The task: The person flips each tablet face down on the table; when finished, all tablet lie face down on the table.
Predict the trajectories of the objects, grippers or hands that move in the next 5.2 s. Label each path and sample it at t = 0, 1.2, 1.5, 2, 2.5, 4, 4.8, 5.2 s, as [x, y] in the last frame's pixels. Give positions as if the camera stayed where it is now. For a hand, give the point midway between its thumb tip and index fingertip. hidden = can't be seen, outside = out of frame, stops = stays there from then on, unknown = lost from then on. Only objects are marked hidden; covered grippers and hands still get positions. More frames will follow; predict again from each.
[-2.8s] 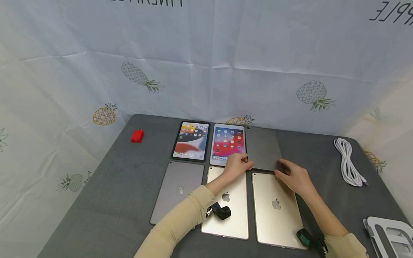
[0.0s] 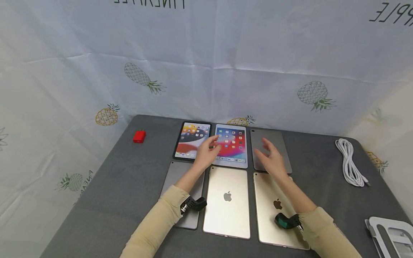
gold tablet with white front: [230, 145] [230, 145] [230, 145] [231, 144] [231, 140] [226, 134] [225, 136] [229, 140]
left hand: [220, 141] [216, 147] [217, 148] [218, 150] [228, 153] [227, 137] [215, 141] [215, 150]
right hand: [261, 144] [249, 150] [249, 148] [251, 149] [247, 145] [238, 152] [242, 158] [248, 157]

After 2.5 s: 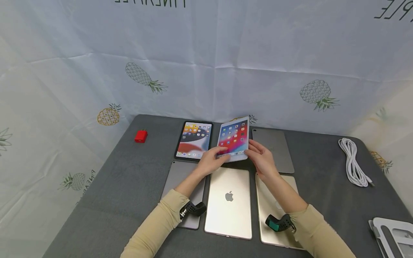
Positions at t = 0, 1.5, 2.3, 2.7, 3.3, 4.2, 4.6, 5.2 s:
gold tablet with white front: [233, 140] [227, 134] [226, 135] [230, 140] [231, 142] stops
left hand: [229, 153] [228, 137] [216, 141] [216, 150] [219, 158] [216, 166] stops
right hand: [248, 145] [240, 151] [244, 157] [250, 157] [249, 158] stops

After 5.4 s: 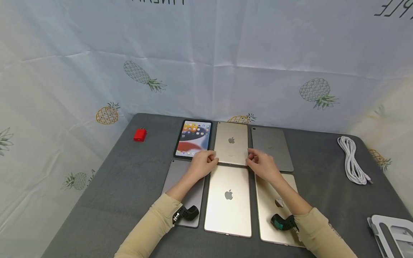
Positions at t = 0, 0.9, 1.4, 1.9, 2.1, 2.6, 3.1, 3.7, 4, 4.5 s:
left hand: [216, 160] [194, 141] [179, 138] [173, 139] [174, 141] [175, 142] [176, 144] [177, 145] [177, 145] [182, 147]
right hand: [248, 155] [231, 144] [217, 146] [208, 150] [206, 150] [205, 151] [207, 148] stops

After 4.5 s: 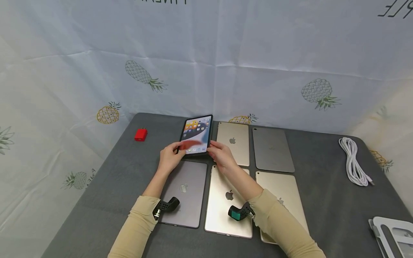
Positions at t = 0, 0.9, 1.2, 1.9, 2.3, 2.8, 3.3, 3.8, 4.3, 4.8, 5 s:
small gray tablet with black front: [196, 135] [199, 134] [199, 133] [195, 129] [190, 129] [186, 131] [188, 135] [191, 138] [193, 138] stops
left hand: [183, 147] [203, 147] [204, 146] [194, 138] [185, 134] [176, 134] [171, 142] [169, 147] [173, 148] stops
right hand: [208, 146] [208, 143] [210, 139] [203, 140] [201, 148] [202, 154] [205, 155] stops

